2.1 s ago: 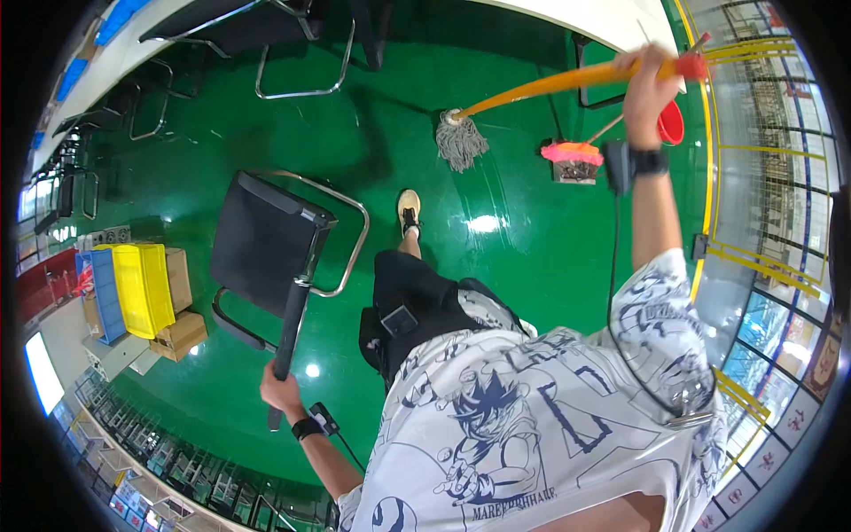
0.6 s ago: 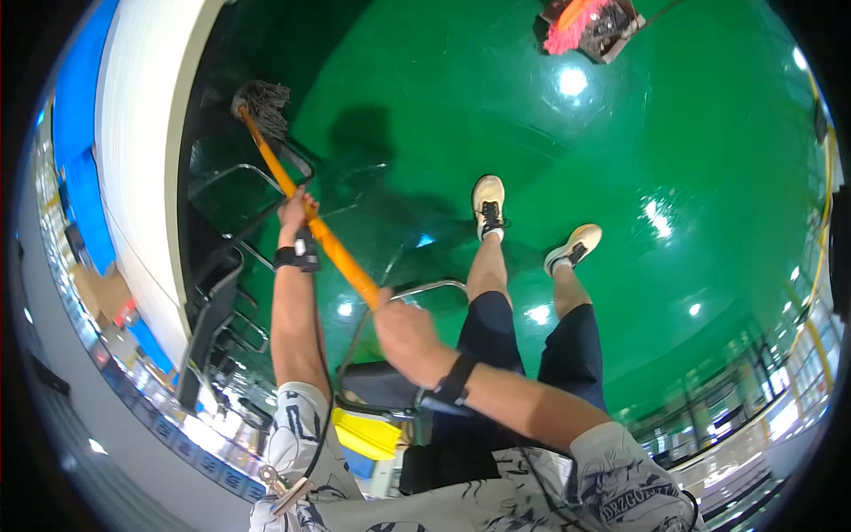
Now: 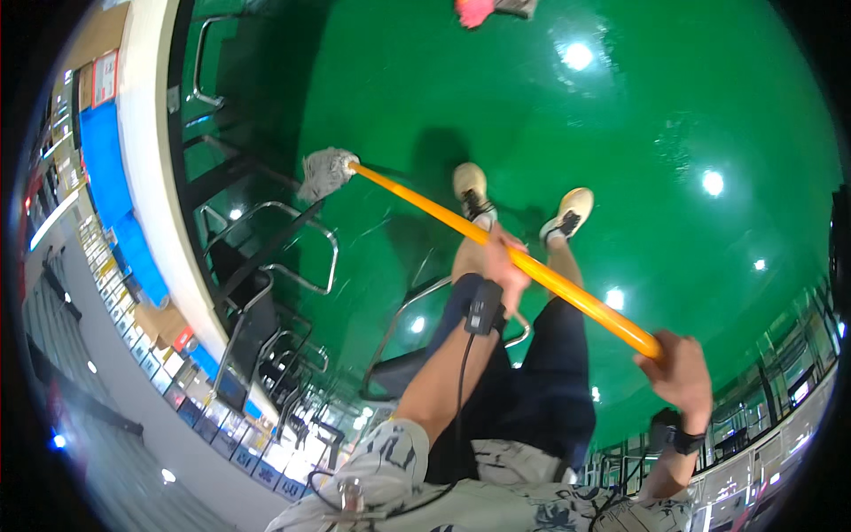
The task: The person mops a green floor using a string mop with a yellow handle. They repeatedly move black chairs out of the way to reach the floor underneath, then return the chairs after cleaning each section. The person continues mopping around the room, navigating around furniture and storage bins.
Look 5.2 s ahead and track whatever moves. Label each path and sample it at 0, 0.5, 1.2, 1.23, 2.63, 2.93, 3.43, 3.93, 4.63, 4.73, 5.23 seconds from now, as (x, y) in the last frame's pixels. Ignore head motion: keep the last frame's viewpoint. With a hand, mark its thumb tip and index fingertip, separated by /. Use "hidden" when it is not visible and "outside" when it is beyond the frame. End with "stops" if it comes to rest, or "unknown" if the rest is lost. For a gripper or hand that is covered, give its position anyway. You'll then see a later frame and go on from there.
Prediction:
string mop with yellow handle: (465, 227) (474, 197) (265, 146) (277, 146) (253, 115) (401, 147) (508, 165) (271, 62) (493, 188) (489, 190) (350, 9)
left hand: (500, 227)/(505, 237) (545, 243)/(547, 248) (263, 144)/(277, 146) (268, 142)/(286, 143) (247, 116)/(257, 121) (402, 131)/(409, 143) (582, 264)/(574, 285) (277, 47)/(278, 51) (545, 274)/(545, 276) (534, 284)/(520, 283) (375, 21)/(376, 26)
right hand: (644, 363)/(660, 353) (636, 394)/(646, 399) (302, 202)/(316, 207) (321, 201)/(337, 205) (271, 168)/(279, 170) (528, 275)/(545, 270) (602, 442)/(608, 447) (298, 146)/(304, 142) (576, 424)/(583, 431) (548, 435)/(553, 441) (404, 156)/(420, 164)

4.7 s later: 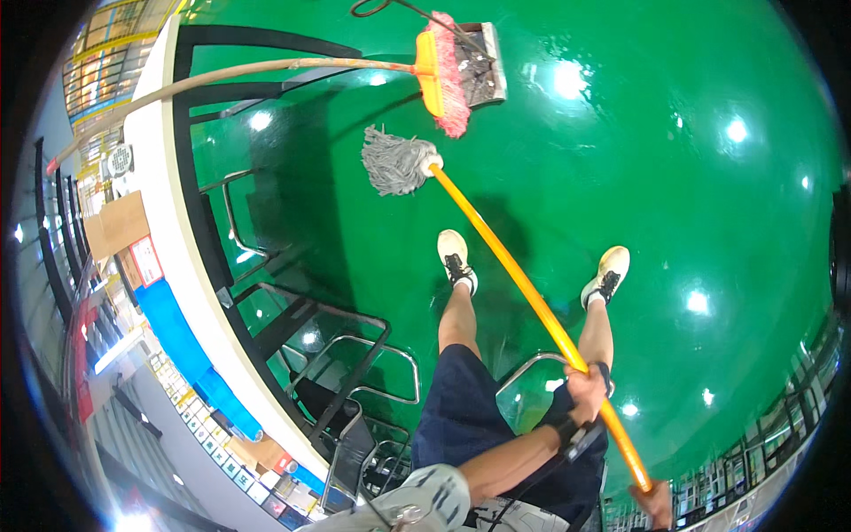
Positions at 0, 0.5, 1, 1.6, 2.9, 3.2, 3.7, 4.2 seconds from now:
string mop with yellow handle: (529, 293) (342, 176) (296, 194) (649, 341) outside outside outside outside
black chair with chrome frame: (532, 366) (532, 366) (532, 366) (532, 366) (532, 366) (532, 366) (553, 452) (500, 448)
left hand: (593, 363)/(581, 366) (370, 175)/(373, 178) (306, 203)/(313, 204) (678, 338)/(685, 344) (480, 529)/(483, 518) outside outside outside
right hand: (632, 491)/(639, 493) (438, 310)/(454, 311) (334, 263)/(353, 269) (743, 499)/(757, 495) outside outside outside outside

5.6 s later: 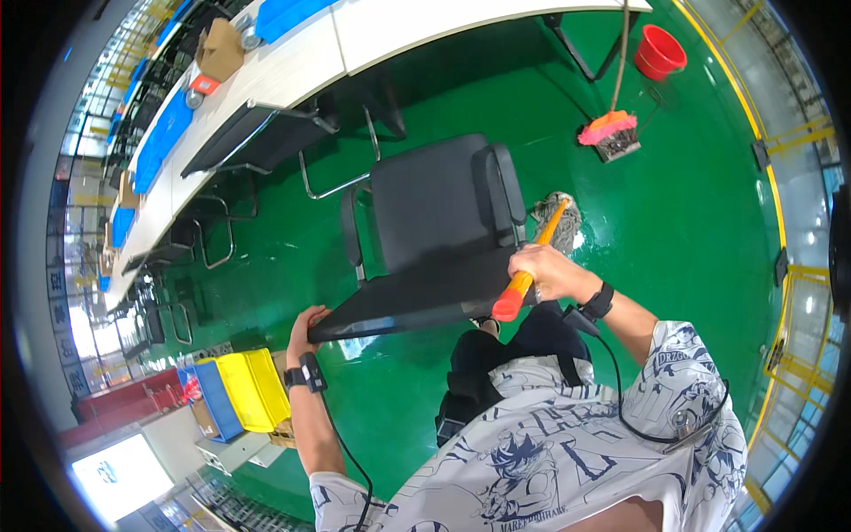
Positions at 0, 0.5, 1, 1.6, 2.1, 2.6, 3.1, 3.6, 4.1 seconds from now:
string mop with yellow handle: (543, 242) (585, 249) (670, 224) (716, 274) (684, 210) (677, 180) (667, 271) (531, 283) (577, 254)
black chair with chrome frame: (432, 233) (478, 210) (483, 210) (488, 144) (493, 75) (490, 39) stops
left hand: (315, 307)/(323, 310) (363, 252)/(360, 255) (485, 278)/(490, 270) (478, 177)/(481, 167) (516, 62)/(510, 55) outside (526, 62)/(521, 44) (521, 293)/(509, 305) (575, 251)/(568, 250)
right hand: (525, 290)/(517, 274) (578, 291)/(571, 272) (682, 251)/(686, 225) (770, 303)/(755, 302) (736, 237)/(723, 239) (744, 208)/(766, 219) (704, 351)/(704, 365) (449, 352)/(437, 360) (516, 265)/(507, 264)

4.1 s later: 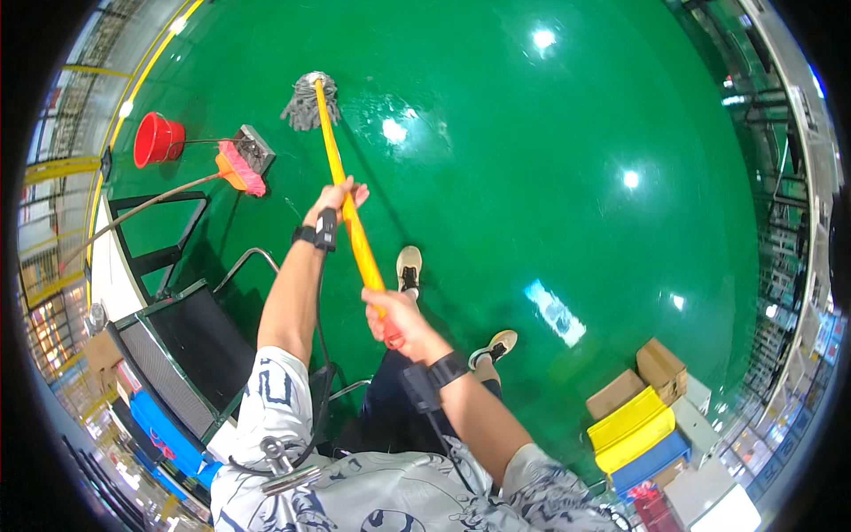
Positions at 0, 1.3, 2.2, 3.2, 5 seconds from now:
string mop with yellow handle: (343, 193) (496, 262) (563, 423) (442, 394) (538, 466)
left hand: (353, 180)/(357, 188) (504, 256)/(502, 263) (589, 439)/(587, 445) (446, 377)/(438, 376) (555, 458)/(554, 461)
right hand: (372, 296)/(375, 306) (524, 378)/(522, 387) (618, 505)/(622, 509) (499, 468)/(498, 472) (592, 518)/(595, 519)

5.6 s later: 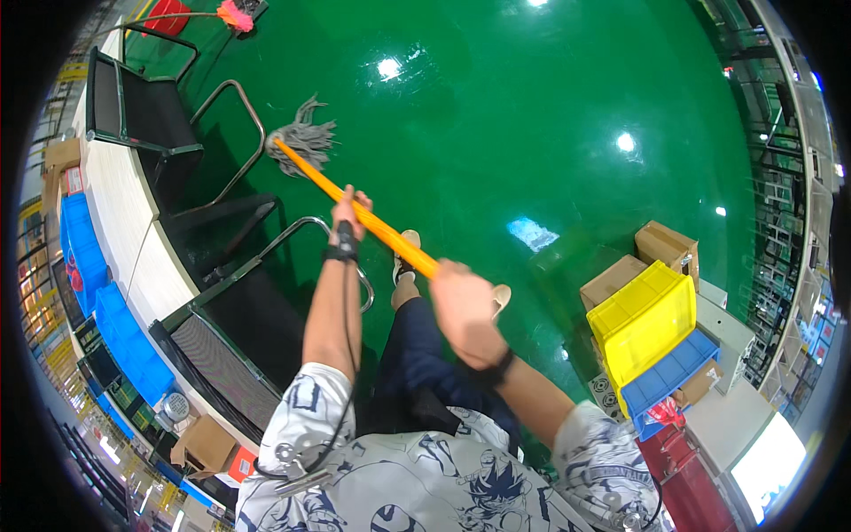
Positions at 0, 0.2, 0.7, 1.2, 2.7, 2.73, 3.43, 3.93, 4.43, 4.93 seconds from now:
string mop with yellow handle: (352, 209) (337, 213) (536, 335) (558, 300) (572, 306) (571, 299) (520, 119) (580, 358) (631, 313) (576, 91)
left hand: (351, 189)/(358, 195) (344, 200)/(346, 206) (553, 351)/(557, 360) (585, 333)/(582, 335) (592, 347)/(589, 358) (590, 336)/(588, 348) (482, 114)/(475, 120) (586, 385)/(587, 388) (644, 328)/(640, 336) (541, 82)/(540, 90)
right hand: (447, 285)/(450, 282) (419, 295)/(421, 288) (601, 448)/(612, 448) (611, 435)/(623, 439) (617, 442)/(623, 452) (617, 433)/(624, 443) (541, 236)/(546, 227) (607, 471)/(614, 471) (678, 429)/(689, 428) (606, 184)/(608, 188)

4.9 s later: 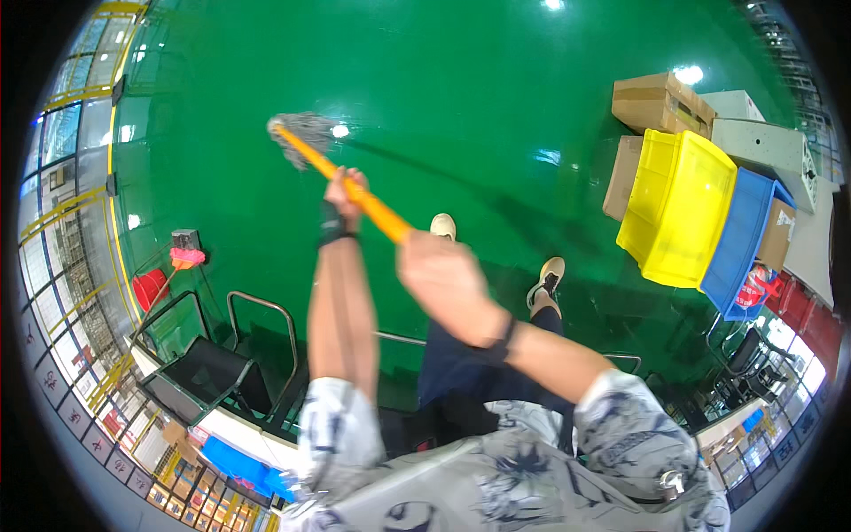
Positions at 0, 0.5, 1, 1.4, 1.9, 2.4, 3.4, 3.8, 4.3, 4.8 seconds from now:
string mop with yellow handle: (340, 181) (512, 244) (719, 274) (750, 259) (694, 301) stops
black chair with chrome frame: (396, 419) (396, 419) (396, 419) (396, 419) (396, 419) (396, 419) (404, 466) (400, 437) (297, 375) (246, 326)
left hand: (341, 166)/(349, 170) (486, 213)/(484, 221) (725, 268)/(722, 271) (377, 373)/(378, 356) (481, 446)/(484, 437) (478, 500)/(477, 483) (479, 491)/(485, 481) (485, 467)/(489, 458) (322, 448)/(334, 435) (311, 390)/(330, 358)
right hand: (424, 256)/(429, 258) (616, 311)/(618, 303) (783, 342)/(794, 343) (813, 278)/(821, 265) (670, 286)/(672, 259) (337, 476)/(319, 452) (332, 444)/(316, 428) (355, 388)/(338, 356) (346, 348)/(326, 299) (710, 272)/(727, 251)

